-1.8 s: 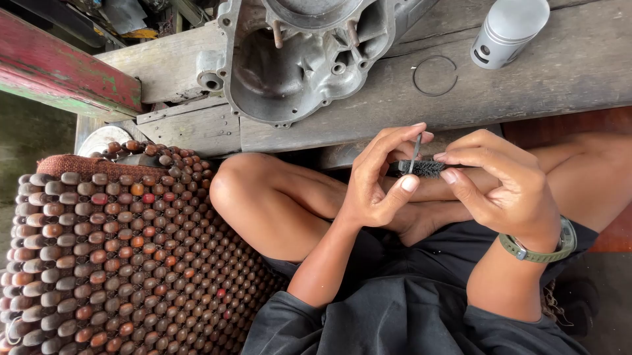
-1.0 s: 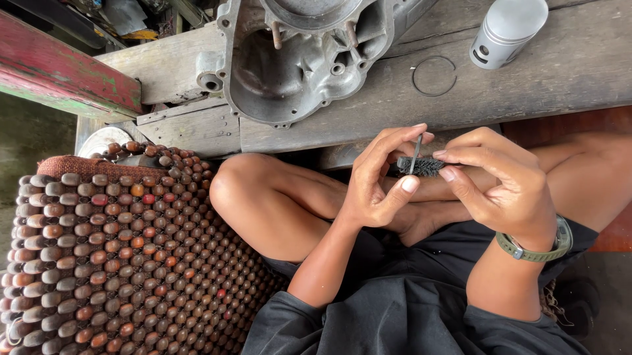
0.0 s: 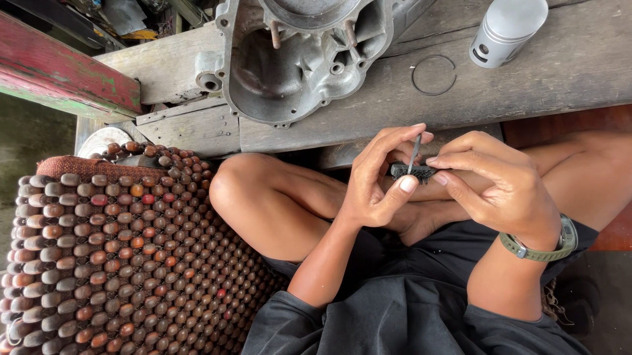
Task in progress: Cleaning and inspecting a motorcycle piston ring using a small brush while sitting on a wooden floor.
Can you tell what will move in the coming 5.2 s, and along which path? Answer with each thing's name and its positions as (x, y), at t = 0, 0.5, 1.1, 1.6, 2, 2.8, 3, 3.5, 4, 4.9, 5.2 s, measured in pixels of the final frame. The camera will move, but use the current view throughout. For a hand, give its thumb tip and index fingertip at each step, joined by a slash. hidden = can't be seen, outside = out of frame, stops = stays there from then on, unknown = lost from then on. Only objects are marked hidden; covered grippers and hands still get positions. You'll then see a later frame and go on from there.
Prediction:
small black brush: (432, 172) (429, 173) (429, 172) (428, 170) (429, 170) (429, 167) (429, 166) (430, 163) (431, 164) (434, 159) (435, 158)
right hand: (444, 180)/(435, 163) (438, 182)/(431, 166) (443, 179)/(431, 165) (445, 178)/(435, 166) (445, 178)/(437, 167) (442, 172)/(439, 164) (442, 172)/(437, 163) (440, 167)/(439, 159) (442, 171)/(438, 160) (441, 165)/(439, 155) (443, 164)/(438, 152)

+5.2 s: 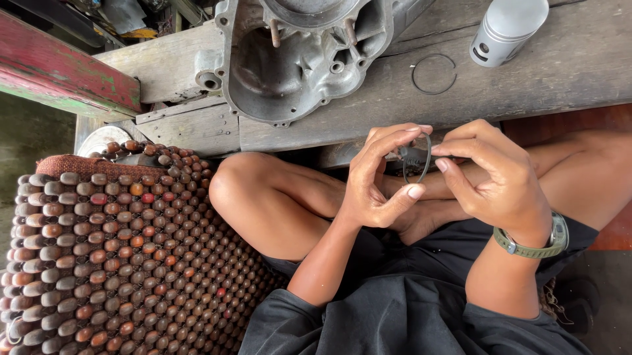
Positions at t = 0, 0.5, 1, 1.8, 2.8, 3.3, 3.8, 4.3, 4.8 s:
small black brush: (434, 159) (434, 164) (436, 162) (433, 165) (436, 160) (437, 158) (441, 151) stops
right hand: (442, 165)/(438, 152) (442, 173)/(438, 160) (442, 170)/(438, 158) (441, 175)/(432, 159) (442, 168)/(436, 155) (441, 165)/(439, 152) (445, 160)/(443, 145) stops

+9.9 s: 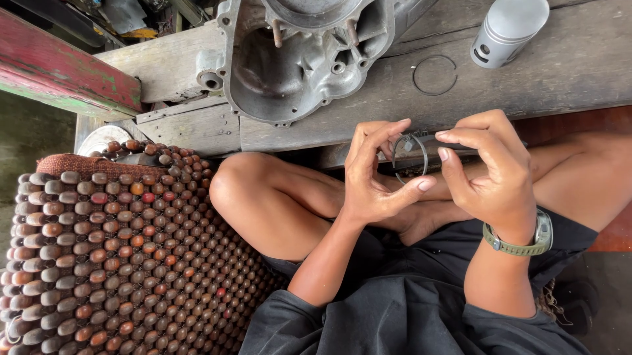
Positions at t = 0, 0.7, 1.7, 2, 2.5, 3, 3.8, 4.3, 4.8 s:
thin metal piston ring: (410, 159) (410, 159) (406, 158) (404, 156) (406, 154) (410, 153) (406, 147) (408, 147) (413, 149)
left hand: (431, 179)/(408, 123) (431, 180)/(411, 126) (429, 175)/(408, 128) (425, 170)/(406, 124) (425, 168)/(409, 127) (426, 172)/(409, 126) (417, 159)/(407, 124) (418, 162)/(409, 127) (430, 175)/(411, 122)

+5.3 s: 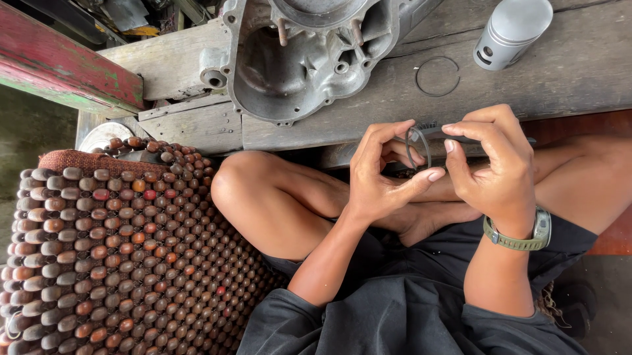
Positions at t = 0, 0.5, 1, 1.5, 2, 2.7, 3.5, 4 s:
thin metal piston ring: (419, 149) (418, 151) (418, 149) (422, 148) (405, 132) (396, 118) (396, 118) (398, 125)
small black brush: (455, 138) (455, 139) (455, 140) (455, 140) (457, 139) hidden hidden (511, 167)
left hand: (437, 174)/(412, 122) (438, 175)/(412, 123) (438, 172)/(412, 123) (441, 172)/(416, 123) (428, 152)/(395, 105) (424, 138)/(379, 89) (424, 138)/(379, 92) (423, 141)/(382, 100)
right hand: (449, 143)/(451, 129) (447, 147)/(449, 131) (446, 147)/(446, 131) (446, 148)/(446, 133) (453, 143)/(450, 127) (422, 168)/(419, 164) (421, 186)/(421, 181) (502, 168)/(497, 175)

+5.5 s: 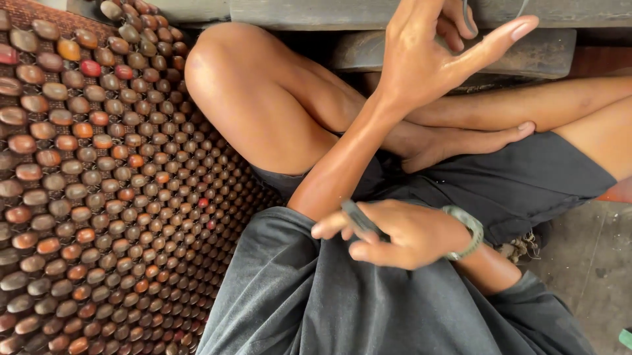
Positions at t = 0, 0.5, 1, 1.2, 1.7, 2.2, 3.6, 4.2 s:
thin metal piston ring: (497, 8) (489, 54) (459, 166) (458, 193) (444, 202) (437, 205) (547, 195) (559, 183)
small black brush: (367, 223) (519, 154) (460, 186) (459, 201) (456, 204) (451, 204) (535, 181) (540, 157)
left hand: (519, 30)/(472, 17) (505, 90)/(479, 20) (468, 195)/(459, 132) (458, 224)/(453, 158) (443, 233)/(434, 167) (437, 236)/(420, 164) (525, 232)/(549, 136) (530, 219)/(589, 115)
right hand: (358, 252)/(325, 232) (488, 155)/(485, 152) (459, 195)/(456, 177) (458, 217)/(456, 196) (454, 212)/(448, 191) (446, 208)/(441, 192) (521, 186)/(538, 173) (534, 166)/(551, 155)

